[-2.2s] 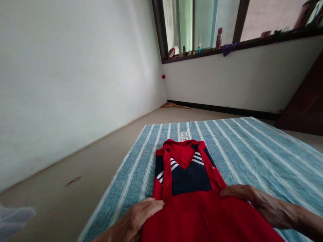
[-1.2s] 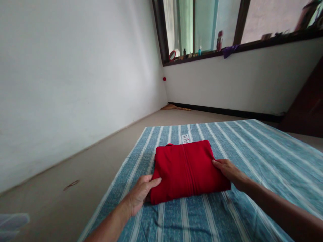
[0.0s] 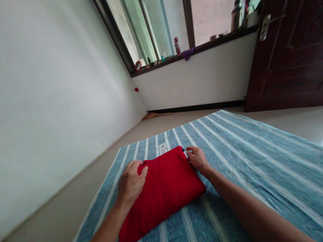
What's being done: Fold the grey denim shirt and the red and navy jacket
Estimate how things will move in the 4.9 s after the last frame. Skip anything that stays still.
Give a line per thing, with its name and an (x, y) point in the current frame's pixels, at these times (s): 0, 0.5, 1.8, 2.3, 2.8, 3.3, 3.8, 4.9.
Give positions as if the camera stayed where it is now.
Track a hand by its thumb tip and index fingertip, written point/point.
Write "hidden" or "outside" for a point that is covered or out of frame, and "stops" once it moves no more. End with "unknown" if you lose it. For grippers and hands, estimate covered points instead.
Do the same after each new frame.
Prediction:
red and navy jacket: (163, 188) (169, 183) (172, 183) (173, 184) (173, 185) (171, 185) (173, 185) (171, 191)
left hand: (147, 167)/(145, 164) (180, 143)/(176, 152) (179, 139)/(177, 146) (177, 147)/(176, 147) unknown
right hand: (187, 153)/(184, 151) (183, 154)/(179, 151) (181, 151)/(177, 148) (180, 152)/(179, 150) (177, 151)/(178, 150) (177, 150)/(176, 150) (177, 150)/(176, 151) (180, 148)/(177, 148)

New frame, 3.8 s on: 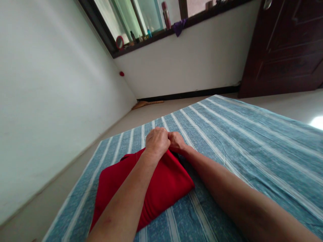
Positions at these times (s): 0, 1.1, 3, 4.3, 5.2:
red and navy jacket: (157, 183) (156, 189) (148, 189) outside outside
left hand: (163, 138)/(164, 136) (167, 152)/(165, 142) (97, 184)/(99, 176) outside outside
right hand: (164, 143)/(163, 144) (167, 141)/(164, 140) (158, 145)/(162, 144) outside outside

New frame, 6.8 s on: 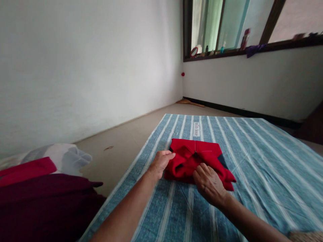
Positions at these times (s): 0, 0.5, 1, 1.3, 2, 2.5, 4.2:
left hand: (177, 155)/(176, 157) (175, 153)/(174, 152) (174, 154)/(172, 151) (179, 150)/(177, 151) (181, 148)/(183, 148) (184, 153)/(183, 151) (211, 185)/(213, 178)
right hand: (196, 175)/(196, 181) (195, 172)/(196, 179) (188, 173)/(188, 178) (178, 177)/(182, 173) (179, 176)/(179, 177) (179, 181)/(177, 173) unknown

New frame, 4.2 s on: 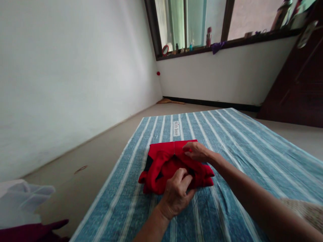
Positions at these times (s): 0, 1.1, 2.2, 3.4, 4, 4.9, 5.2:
left hand: (193, 188)/(194, 181) (180, 172)/(184, 175) (182, 170)/(170, 161) stops

